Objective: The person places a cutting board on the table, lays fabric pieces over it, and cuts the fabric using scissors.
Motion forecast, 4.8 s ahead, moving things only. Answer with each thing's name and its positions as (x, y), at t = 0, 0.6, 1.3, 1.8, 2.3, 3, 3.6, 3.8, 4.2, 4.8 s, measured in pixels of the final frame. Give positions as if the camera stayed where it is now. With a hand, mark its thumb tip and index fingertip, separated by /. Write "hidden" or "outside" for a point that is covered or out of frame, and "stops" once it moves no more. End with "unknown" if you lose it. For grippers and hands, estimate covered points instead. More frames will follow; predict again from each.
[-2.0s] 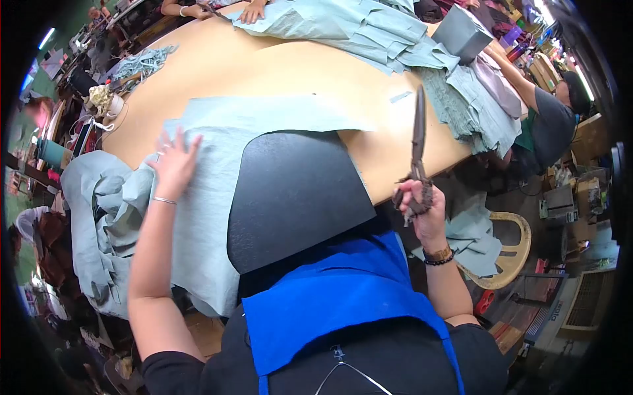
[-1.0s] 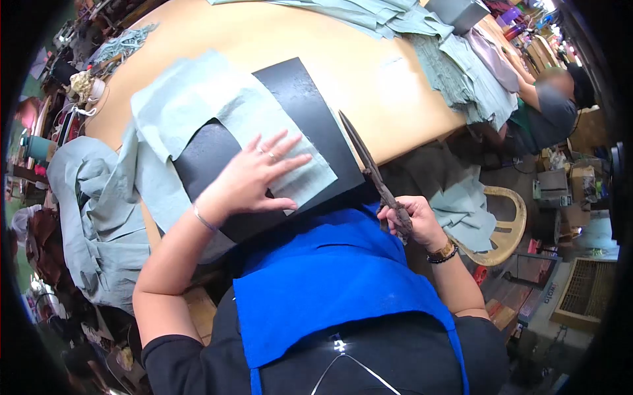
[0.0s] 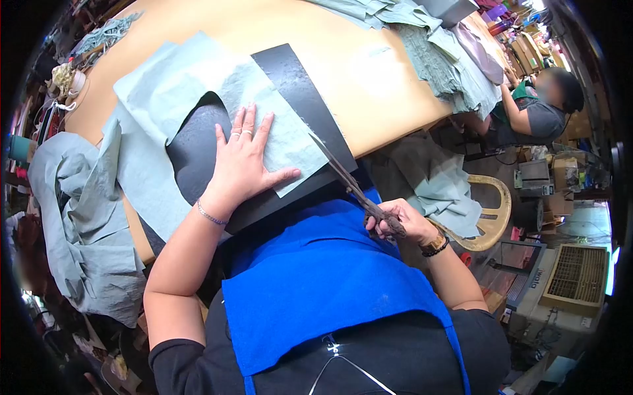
large metal scissors: (358, 193) (356, 191) (349, 181) (347, 179) (344, 175) (344, 172) stops
pale green fabric piece: hidden hidden hidden (199, 83) (201, 89) (204, 93) (208, 96) (207, 95) (209, 101) (213, 102)
right hand: (377, 229)/(372, 229) (371, 224)/(369, 227) (366, 215)/(363, 219) (362, 211)/(358, 215) (358, 208)/(355, 213) (354, 200)/(351, 207) (355, 202)/(352, 208) (357, 203)/(354, 210) (354, 198)/(351, 207) (351, 196)/(347, 204)

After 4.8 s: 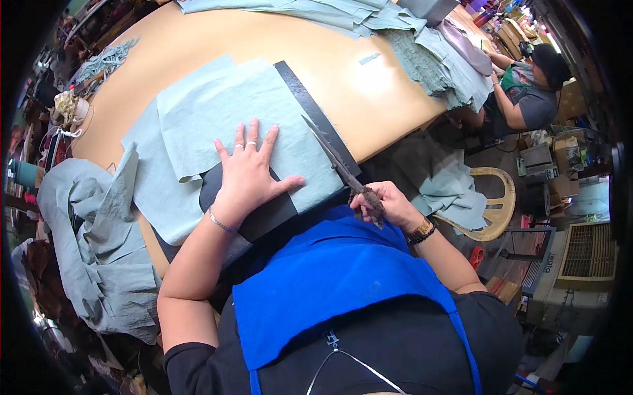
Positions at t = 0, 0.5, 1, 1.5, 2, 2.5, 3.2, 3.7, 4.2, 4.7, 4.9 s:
pale green fabric piece: (220, 122) (223, 123) (226, 132) (230, 135) (234, 136) (242, 140) (244, 143) (246, 150) (245, 155) (243, 160) (236, 159)
right hand: (357, 199)/(354, 207) (354, 196)/(350, 205) (350, 193)/(346, 203) (346, 188)/(343, 199) (344, 188)/(338, 198) (348, 186)/(342, 199) (349, 187)/(344, 199) (349, 182)/(341, 197) (348, 181)/(341, 196) (350, 180)/(344, 192) (354, 181)/(346, 194)

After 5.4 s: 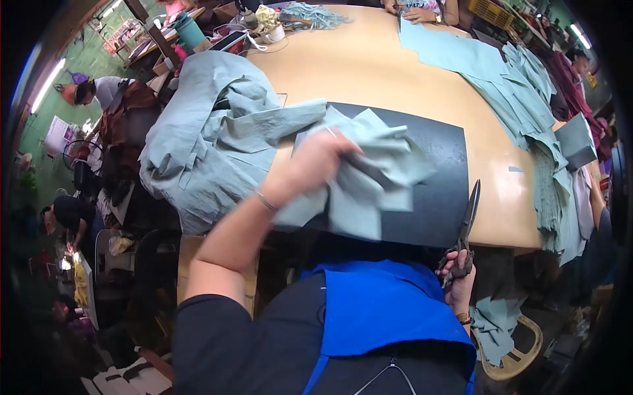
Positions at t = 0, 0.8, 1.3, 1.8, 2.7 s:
large metal scissors: (463, 240) (460, 239) (517, 173) (528, 179) (528, 179)
pale green fabric piece: (351, 168) (257, 137) (229, 160) (235, 151) (235, 151)
thin pale green fabric strip: (479, 232) (479, 232) (479, 232) (500, 223) (453, 310)
left hand: (331, 154)/(357, 152) (278, 132)/(291, 113) (252, 183)/(249, 176) (348, 197)/(348, 184) (392, 222)/(386, 195)
right hand: (466, 251)/(450, 258) (458, 253)/(449, 256) (516, 189)/(516, 192) (471, 239)/(471, 235) (474, 291)/(482, 287)

